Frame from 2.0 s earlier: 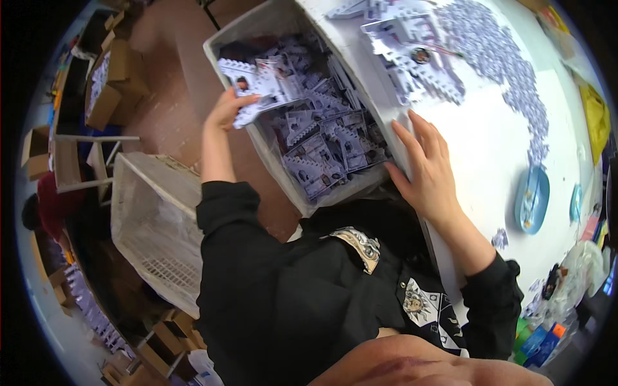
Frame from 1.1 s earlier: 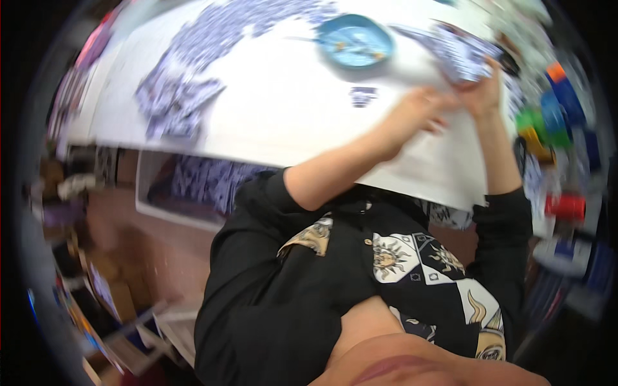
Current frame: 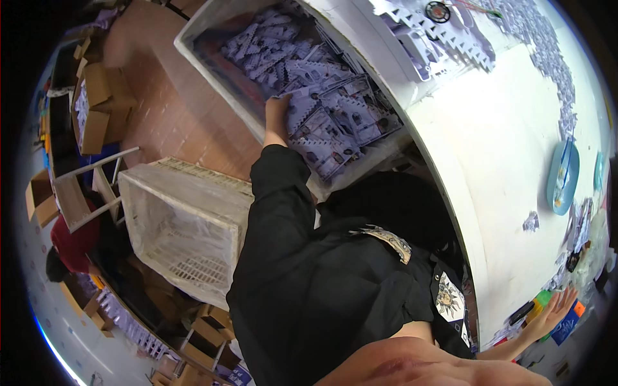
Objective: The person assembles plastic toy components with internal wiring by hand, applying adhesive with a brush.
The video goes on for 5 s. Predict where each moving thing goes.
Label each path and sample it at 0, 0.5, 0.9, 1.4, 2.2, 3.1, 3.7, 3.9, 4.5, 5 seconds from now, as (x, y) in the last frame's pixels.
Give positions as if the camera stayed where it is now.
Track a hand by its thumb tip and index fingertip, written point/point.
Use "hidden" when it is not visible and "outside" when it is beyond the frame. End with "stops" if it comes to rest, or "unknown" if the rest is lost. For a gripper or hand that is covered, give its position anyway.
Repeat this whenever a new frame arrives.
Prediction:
lavender triangular toy shell: (302, 104) (312, 106) (304, 99) (252, 93) outside (553, 241) (555, 263) stops
left hand: (290, 94)/(284, 102) (301, 98)/(271, 103) (286, 97)/(264, 96) (266, 92)/(243, 95) outside (539, 286)/(570, 264) (323, 131)/(309, 121) (323, 128)/(307, 124) (302, 105)/(301, 111) (299, 102)/(286, 113)
right hand: (560, 296)/(574, 289) (557, 291)/(573, 281) (554, 289)/(572, 279) (545, 291)/(563, 283) (505, 283)/(539, 247) (567, 264)/(569, 256) (457, 249)/(482, 227) (460, 252)/(487, 229) stops

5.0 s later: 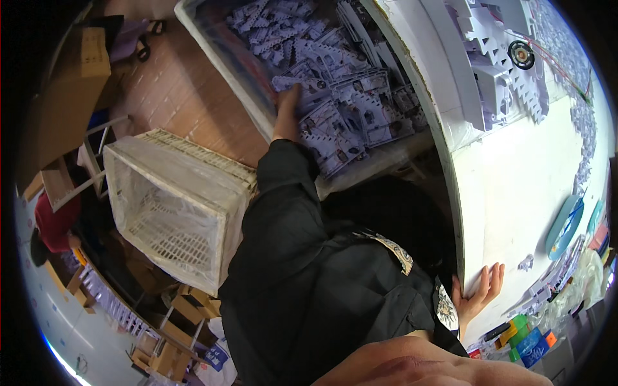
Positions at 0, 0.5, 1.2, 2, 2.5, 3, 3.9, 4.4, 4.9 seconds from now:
lavender triangular toy shell: (300, 82) (304, 79) (295, 79) (569, 254) (572, 240) hidden hidden hidden (575, 279)
lavender triangular toy shell: hidden hidden hidden hidden hidden hidden (343, 61) (270, 48) (605, 218)
left hand: (302, 85)/(286, 95) (307, 85)/(285, 87) (301, 88)/(282, 83) (575, 263)/(582, 234) (584, 241)/(581, 228) (59, 67)/(113, 15) (340, 65)/(334, 71) (263, 59)/(261, 57) unknown

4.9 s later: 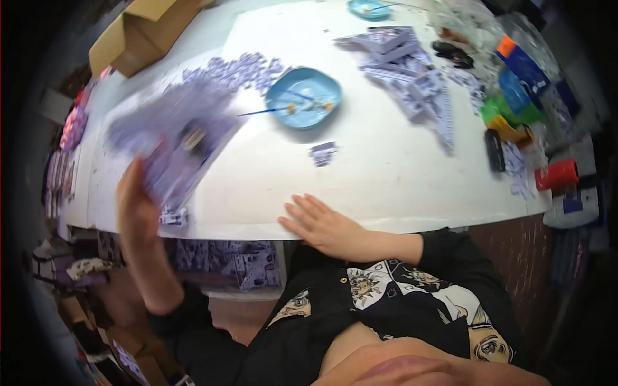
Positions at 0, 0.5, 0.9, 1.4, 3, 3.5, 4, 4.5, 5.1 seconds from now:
lavender triangular toy shell: (179, 140) (413, 48) (399, 45) stops
left hand: (131, 171)/(146, 150) (408, 38)/(386, 45) (109, 188)/(109, 166) (227, 265)/(230, 266) (227, 254)/(227, 253) (220, 255)/(224, 255) (214, 260)/(208, 258) (228, 247)/(231, 246) (227, 244)/(225, 247)
right hand: (306, 235)/(283, 217) (300, 238)/(285, 221) (312, 236)/(289, 215) (337, 241)/(308, 221) (335, 252)/(306, 228) (330, 257)/(299, 232) (335, 249)/(306, 228) (341, 239)/(314, 220) (339, 237)/(311, 219)

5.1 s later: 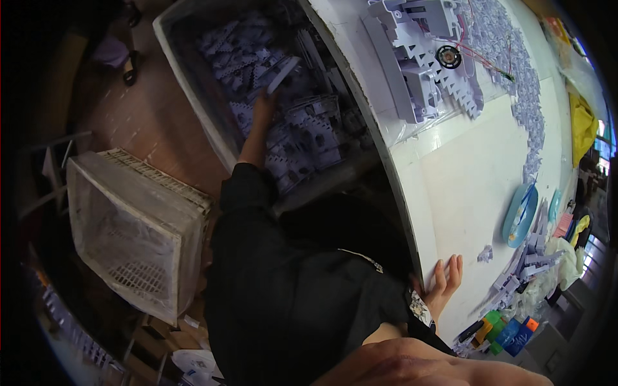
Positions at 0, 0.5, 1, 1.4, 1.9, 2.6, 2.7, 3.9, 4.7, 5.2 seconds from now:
lavender triangular toy shell: (282, 75) (263, 65) (237, 51) outside hidden (545, 151) (545, 152) (549, 196) stops
left hand: (280, 91)/(272, 88) (261, 78)/(258, 79) (228, 67)/(225, 59) (130, 17)/(139, 8) unknown
right hand: (414, 274)/(439, 262) (413, 276)/(440, 265) (412, 275)/(438, 264) (410, 269)/(435, 255) (433, 299)/(455, 300) (450, 299)/(465, 297) (450, 299)/(465, 297) (451, 297)/(461, 293) (452, 290)/(464, 288) (485, 285)/(493, 289)

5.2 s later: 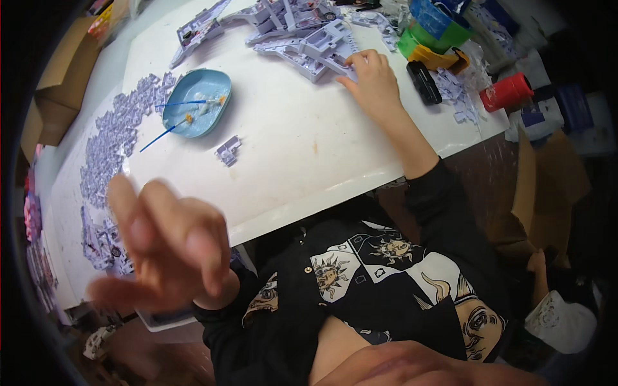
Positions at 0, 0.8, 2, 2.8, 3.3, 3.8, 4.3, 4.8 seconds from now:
lavender triangular toy shell: (330, 46) (373, 53) (380, 128) (373, 129) (350, 129) (345, 92) stops
small wired motor with blue cap: hidden hidden (354, 66) hidden hidden (299, 154) (286, 139) (286, 156)
left hand: (98, 299)/(143, 216) (330, 106)/(327, 89) (346, 79)/(350, 74) (338, 90)/(345, 85) (299, 118)/(308, 108) (308, 157)/(309, 139) (297, 144)/(291, 130) (292, 168)/(282, 146)
right hand: (343, 78)/(350, 62) (379, 61)/(374, 61) (378, 156)/(363, 155) (366, 157)/(349, 154) (368, 140)/(353, 138) (344, 65)/(331, 55) (304, 151)/(292, 121) (324, 168)/(324, 147)

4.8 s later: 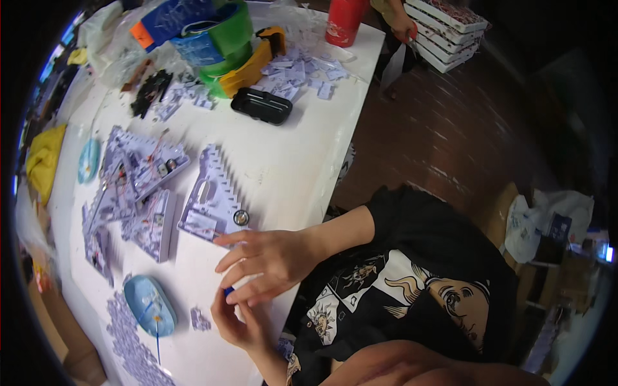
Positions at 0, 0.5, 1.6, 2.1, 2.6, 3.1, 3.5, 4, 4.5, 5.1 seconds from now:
small wired motor with blue cap: (229, 292) hidden (220, 273) (220, 278) (232, 284) (224, 295) (236, 301) (236, 299) (240, 300) (242, 300)
small lavender gearbox: (200, 318) (200, 318) (200, 318) (200, 318) (200, 318) (200, 318) (200, 318) (208, 318) (242, 310) (244, 311)
left hand: (241, 296)/(219, 288) (253, 294)/(234, 283) (228, 281)/(214, 269) (225, 290)/(216, 274) (236, 296)/(232, 284) (221, 302)/(221, 289) (232, 309)/(229, 300) (219, 321)/(199, 316) (253, 312)/(232, 303) (184, 358)/(179, 351)
right hand: (253, 301)/(234, 300) (261, 300)/(245, 288) (290, 278)/(281, 269) (242, 280)/(218, 284) (244, 278)/(221, 286) (238, 289)/(216, 292) (245, 296)/(229, 298) (248, 291)/(234, 293) (250, 291)/(242, 292) (255, 292)/(242, 294)

